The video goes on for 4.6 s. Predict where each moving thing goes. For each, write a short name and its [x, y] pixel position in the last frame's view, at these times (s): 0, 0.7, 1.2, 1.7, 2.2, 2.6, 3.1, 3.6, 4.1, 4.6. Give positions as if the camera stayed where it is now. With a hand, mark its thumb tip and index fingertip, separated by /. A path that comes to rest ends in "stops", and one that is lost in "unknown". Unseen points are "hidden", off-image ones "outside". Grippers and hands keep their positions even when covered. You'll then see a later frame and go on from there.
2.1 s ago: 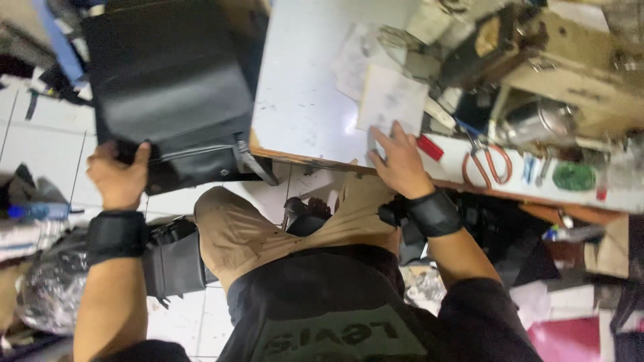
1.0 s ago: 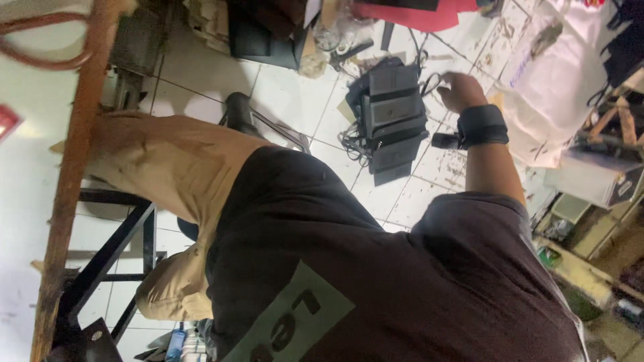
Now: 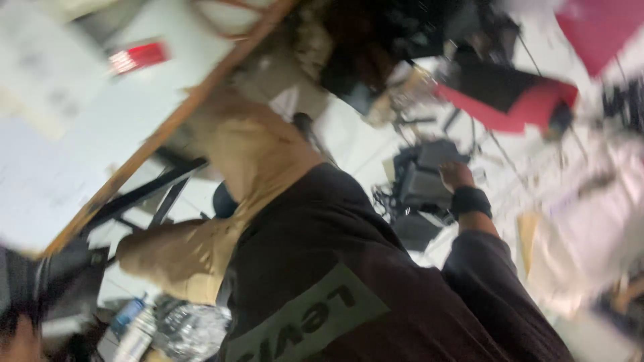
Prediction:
black leather satchel with strap: [423, 191] [423, 191] [423, 191] [423, 191] [423, 191] [423, 191] [423, 191] [420, 157] [420, 159] [414, 155]
left hand: [25, 263]/[9, 261] outside [78, 316]/[60, 314] [81, 293]/[48, 286] [93, 278]/[47, 273] [200, 233]/[173, 205] [236, 208]/[210, 161] [248, 185]/[224, 136] [249, 196]/[226, 148] [262, 196]/[239, 152]
right hand: [438, 167]/[439, 164] [423, 173]/[425, 167] [433, 195]/[430, 183] [457, 255]/[469, 244] [471, 263]/[477, 257] [448, 213]/[451, 206] [431, 176]/[432, 164] [423, 205]/[424, 201] [439, 181]/[439, 181] [399, 191]/[395, 185]

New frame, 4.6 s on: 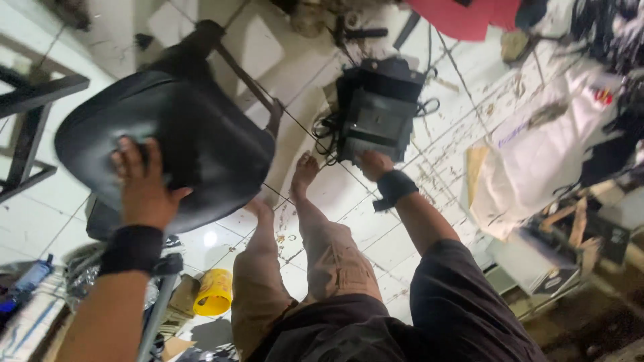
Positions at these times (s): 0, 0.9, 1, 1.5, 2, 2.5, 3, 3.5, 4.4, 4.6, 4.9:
black leather bag with open flap: outside outside outside outside outside [8, 207] outside outside outside outside outside
left hand: [192, 189]/[149, 137] [207, 251]/[205, 246] [181, 278]/[181, 278] [41, 356]/[32, 357] outside outside outside outside outside outside outside
right hand: [364, 162]/[360, 156] [315, 130]/[307, 117] [302, 119]/[293, 109] [186, 113]/[169, 104] [121, 129]/[109, 112] [125, 130]/[108, 114] [37, 184]/[1, 159] outside outside outside outside

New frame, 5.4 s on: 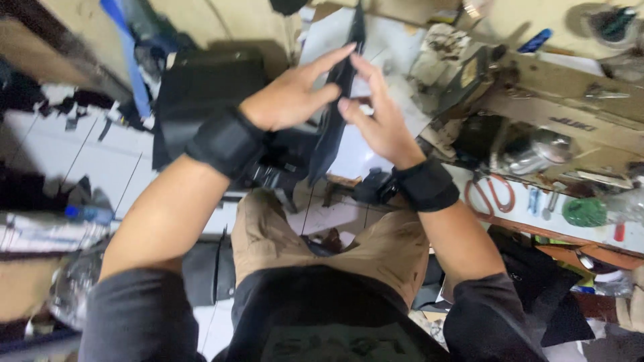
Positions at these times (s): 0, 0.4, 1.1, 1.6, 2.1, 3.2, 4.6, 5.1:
black leather bag with open flap: [334, 116] [284, 121] [277, 112] [271, 119] [290, 111] [299, 105] [330, 135] [260, 164]
small metal hand tool: hidden hidden hidden hidden hidden hidden [492, 172] [427, 158]
left hand: [333, 93]/[351, 44] [305, 70]/[320, 28] [293, 70]/[307, 18] [286, 71]/[303, 17] [281, 66]/[297, 61] [306, 44]/[326, 17] [293, 100]/[301, 81] [310, 101]/[330, 68]
right hand: [339, 108]/[350, 60] [311, 197]/[306, 177] [252, 228]/[246, 209] [254, 239]/[257, 223] [293, 193]/[302, 189] [310, 170]/[316, 169] [496, 191]/[496, 183] [430, 170]/[433, 153]

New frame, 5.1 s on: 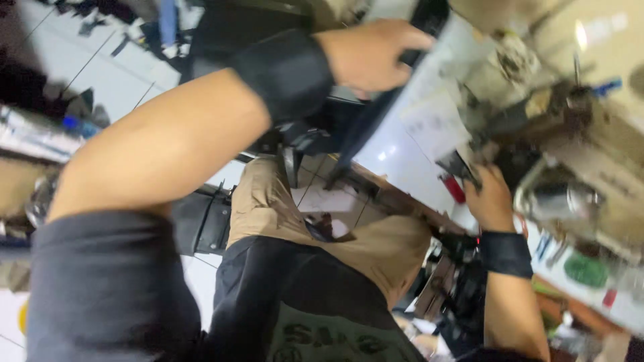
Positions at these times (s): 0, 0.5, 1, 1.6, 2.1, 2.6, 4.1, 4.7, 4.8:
black leather bag with open flap: [372, 116] [402, 83] [422, 55] [416, 62] [417, 57] [406, 69] [390, 76] [392, 81] [395, 80]
small metal hand tool: [467, 169] [466, 158] [466, 159] [469, 158] [471, 157] [469, 160] [449, 110] [446, 102] [446, 101]
left hand: [404, 70]/[437, 42] [432, 8]/outside [411, 24]/[426, 20] outside [397, 2]/outside [395, 34]/[417, 31] [392, 44]/[432, 24] [395, 42]/[426, 38] [394, 39]/[421, 38]
right hand: [467, 181]/[475, 165] [461, 167]/[468, 153] [459, 168]/[465, 156] [460, 170]/[467, 157] [462, 168]/[469, 155] [463, 168]/[471, 155] [452, 127]/[454, 108] [448, 110]/[448, 91] [446, 109]/[448, 90]

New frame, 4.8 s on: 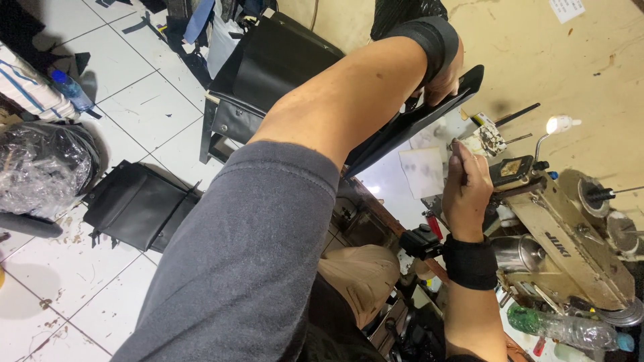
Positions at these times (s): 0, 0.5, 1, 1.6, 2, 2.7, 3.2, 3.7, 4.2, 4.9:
black leather bag with open flap: [409, 127] [414, 123] [414, 122] [415, 122] [412, 130] [428, 145] [447, 151] [464, 144] [484, 146] [483, 155]
small metal hand tool: [456, 149] [451, 148] [450, 148] [449, 149] [486, 156] hidden hidden [523, 149] [495, 159] [483, 171]
left hand: [418, 95]/[434, 100] [422, 98]/[444, 96] [421, 96]/[451, 93] [423, 97]/[446, 96] [437, 97]/[453, 94] [447, 130]/[465, 123] [455, 140]/[480, 134] [467, 137]/[475, 137] [478, 148]/[477, 151] [474, 154]/[480, 153]
right hand: [455, 155]/[458, 141] [450, 156]/[453, 142] [449, 157]/[451, 142] [449, 157]/[450, 141] [483, 156]/[482, 144] [523, 98]/[515, 110] [526, 93]/[514, 106] [518, 147]/[522, 129] [491, 162]/[495, 143] [483, 172]/[485, 161]

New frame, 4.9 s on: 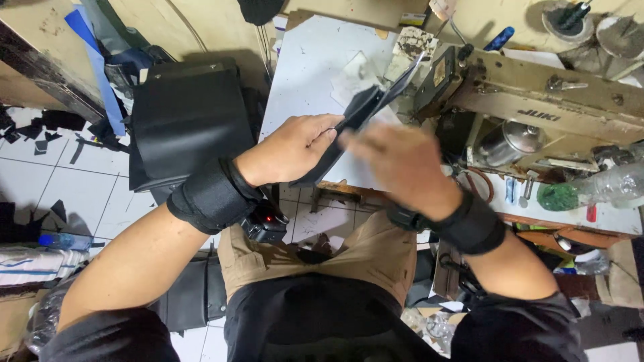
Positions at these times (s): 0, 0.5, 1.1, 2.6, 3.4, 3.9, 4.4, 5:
small metal hand tool: [357, 143] [351, 145] [326, 154] [329, 153] [337, 145] [326, 168] [325, 173] [347, 158]
left hand: [334, 134]/[347, 123] [331, 129]/[342, 119] [323, 121]/[334, 118] [326, 125]/[341, 120] [325, 127]/[337, 119] [325, 128]/[340, 121] [331, 133]/[347, 124] [329, 139]/[344, 125]
right hand: [358, 143]/[351, 132] [353, 149]/[337, 142] [324, 153]/[313, 146] [329, 156]/[312, 149] [337, 148]/[321, 141] [330, 158]/[321, 147] [325, 180]/[313, 170] [349, 155]/[340, 148]

